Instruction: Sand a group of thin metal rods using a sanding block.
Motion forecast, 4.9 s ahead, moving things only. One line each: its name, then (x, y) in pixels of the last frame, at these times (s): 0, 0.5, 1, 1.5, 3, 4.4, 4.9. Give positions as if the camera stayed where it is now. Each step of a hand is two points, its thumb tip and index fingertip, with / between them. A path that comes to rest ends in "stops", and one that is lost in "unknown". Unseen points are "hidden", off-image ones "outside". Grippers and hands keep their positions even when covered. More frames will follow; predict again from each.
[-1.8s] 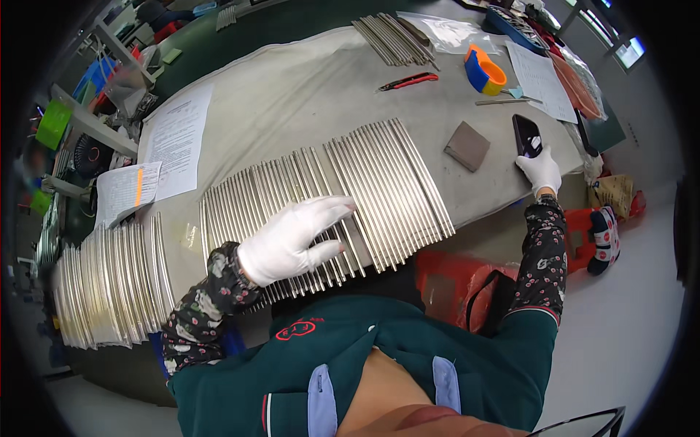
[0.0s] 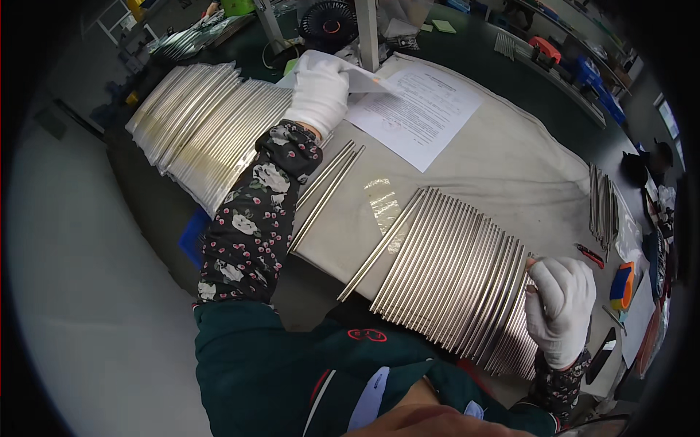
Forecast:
paper sheet with orange stripe: (355, 76) (393, 71) (445, 118) (428, 111) (455, 117) (415, 99) (408, 98)
pen with blue cap: hidden hidden hidden hidden (500, 81) (564, 311) (571, 312)
left hand: (341, 86)/(343, 78) (411, 141)/(420, 122) (459, 182)/(467, 173) (402, 155)/(386, 139) (462, 2)/(485, 4) (394, 160)/(404, 141) (236, 421)/(241, 436)
right hand: (532, 292)/(533, 267) (500, 247)/(498, 227) (498, 228)/(497, 207) (499, 225)/(498, 205) (520, 235)/(559, 185) (564, 289)/(570, 281) (572, 289)/(575, 288)

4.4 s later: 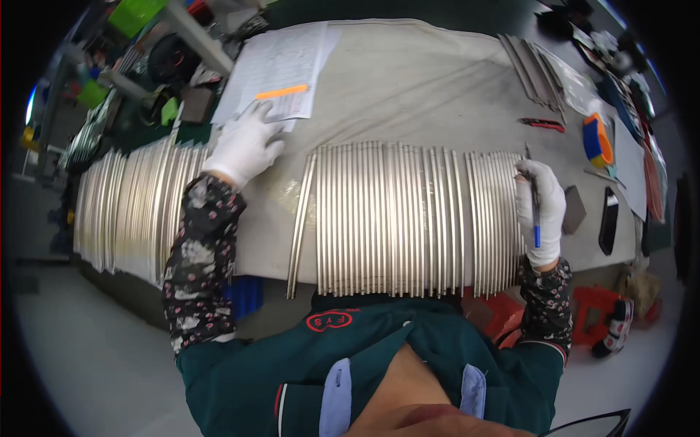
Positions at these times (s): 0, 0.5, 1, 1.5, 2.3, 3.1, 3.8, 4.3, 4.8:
pen with blue cap: (534, 202) (546, 196) (538, 201) (369, 165) (221, 121) stops
wide row of thin metal rods: (385, 219) (385, 219) (385, 219) (385, 219) (377, 220) (391, 205) (407, 238) (413, 234) (420, 231)
left hand: (274, 144)/(276, 121) outside outside (351, 191)/(363, 171) (307, 241)/(315, 191) (414, 286)/(459, 234) (455, 185)/(480, 150) (471, 188)/(489, 153) (475, 185)/(496, 154)
right hand: (522, 177)/(524, 165) (535, 171)/(538, 168) (536, 177)/(538, 160) (411, 211)/(372, 164) (434, 270)/(447, 211) (442, 289)/(468, 225) (476, 324)/(478, 321) (480, 305)/(481, 298) (503, 303)/(504, 298)

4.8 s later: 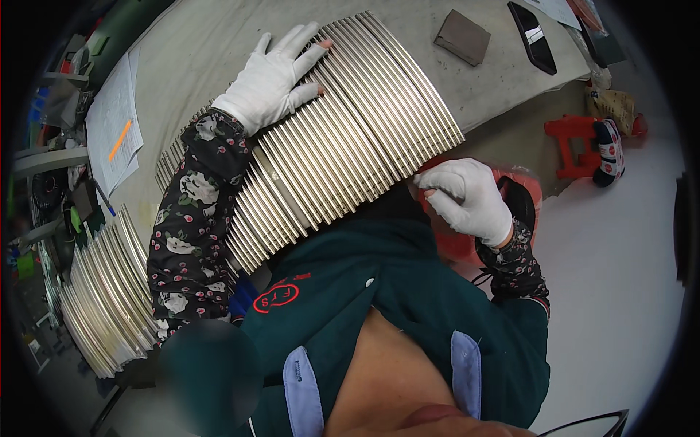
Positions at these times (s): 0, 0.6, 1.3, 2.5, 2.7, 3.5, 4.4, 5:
grey-brown sanding block: (463, 37) (456, 30) (457, 143) (473, 183) (465, 183) (472, 178) (494, 160) (402, 190)
group of thin metal rods: (385, 96) (391, 104) (380, 108) (388, 97) (393, 95) (383, 95) (384, 98) (365, 91)
left hand: (322, 83)/(328, 38) (373, 58)/(379, 27) (378, 57)/(370, 21) (377, 54)/(374, 15) (383, 50)/(380, 12) (371, 51)/(370, 11) (374, 49)/(374, 12) (361, 41)/(366, 3)
right hand: (429, 191)/(427, 185) (434, 33)/(469, 19) (450, 165)/(452, 114) (470, 208)/(467, 162) (461, 206)/(457, 160) (467, 201)/(465, 157) (486, 180)/(485, 136) (400, 221)/(393, 186)

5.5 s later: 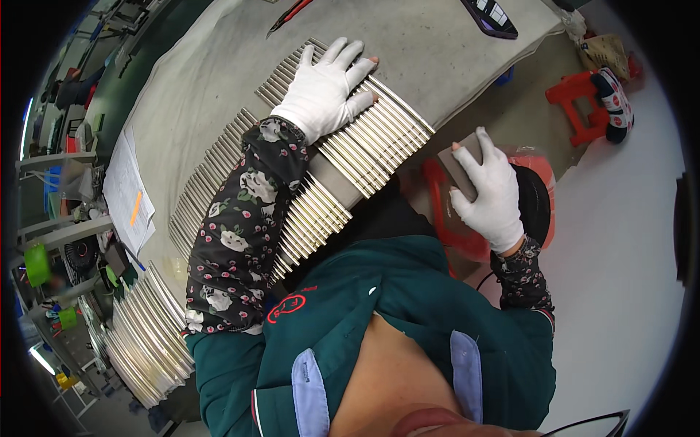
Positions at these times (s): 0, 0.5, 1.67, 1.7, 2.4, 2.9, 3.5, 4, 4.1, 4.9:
grey-brown sanding block: (465, 162) (479, 147) (413, 53) stops
group of thin metal rods: (355, 120) (360, 121) (346, 126) (347, 127) (345, 124) (343, 123) (340, 122) (342, 122) (342, 122) (350, 126)
left hand: (372, 94)/(372, 56) (373, 99)/(374, 62) (352, 96)/(355, 59) stops
right hand: (459, 189)/(457, 148) (469, 177)/(469, 129) (532, 164)/(524, 154) (536, 171)/(527, 163) (542, 211)/(538, 205) (517, 214)/(516, 201) (513, 220)/(515, 210) (524, 193)/(524, 190) (525, 185)/(526, 173) (519, 196)/(516, 182)

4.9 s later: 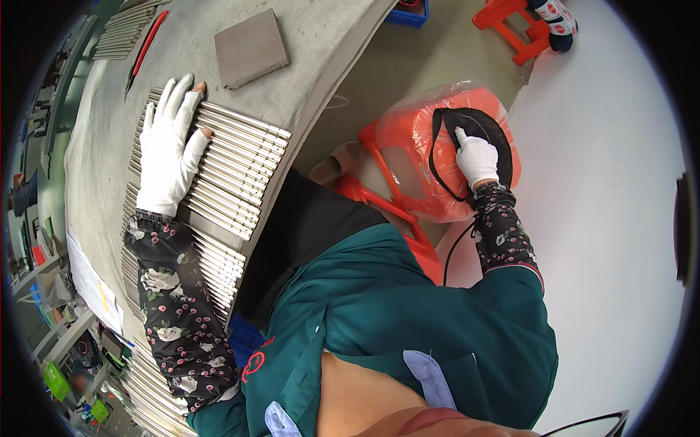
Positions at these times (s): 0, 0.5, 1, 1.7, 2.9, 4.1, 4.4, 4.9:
grey-brown sanding block: (252, 49) (252, 49) (261, 56) (309, 39) (366, 153) (327, 165) (262, 152) (352, 172)
group of thin metal rods: (224, 164) (225, 146) (235, 148) (246, 141) (246, 139) (246, 146) (237, 146) (248, 136)
black zippered bag: (479, 142) (475, 141) hidden hidden hidden (448, 168) stops
left hand: (209, 126)/(197, 83) (217, 120)/(206, 81) (211, 153)/(195, 103) (224, 89)/(198, 58) (222, 94)/(197, 73) (214, 105)/(190, 80) (215, 104)/(190, 79) (220, 84)/(197, 62)
right hand: (465, 145)/(457, 130) (429, 119)/(424, 111) (250, 75)/(243, 34) (297, 64)/(305, 10) (370, 169)/(332, 127) (352, 201)/(308, 163) (293, 172)/(244, 143) (367, 207)/(330, 168)

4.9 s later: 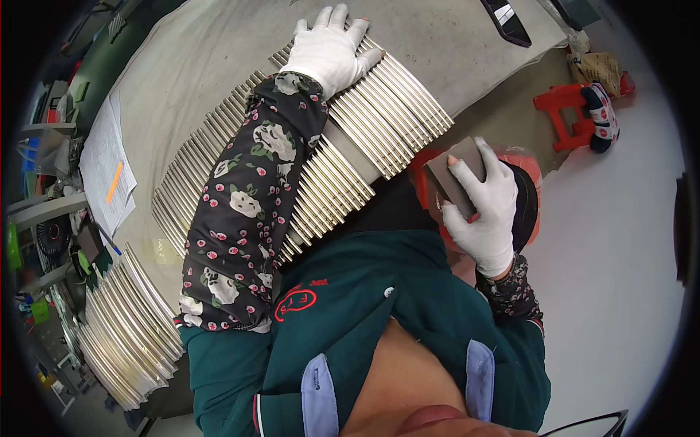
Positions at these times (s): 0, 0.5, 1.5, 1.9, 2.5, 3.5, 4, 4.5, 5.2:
grey-brown sanding block: (459, 175) (439, 158) (486, 146) (451, 169) (421, 159) (444, 187) (431, 175) (450, 177) (456, 178)
group of thin metal rods: (377, 104) (374, 104) (371, 91) (376, 94) hidden (379, 94) stops
wide row of thin metal rods: (306, 191) (306, 191) (276, 186) (286, 196) stops
left hand: (376, 50)/(359, 19) (374, 53)/(356, 23) (290, 86)/(280, 46) (346, 93)/(344, 42) unknown
right hand: (450, 208)/(450, 163) (444, 185)/(432, 146) (476, 161)/(484, 129) (446, 197)/(446, 153) (414, 179)/(403, 130) (445, 212)/(439, 173) (428, 203)/(420, 162) (444, 201)/(443, 162) (449, 202)/(452, 163)

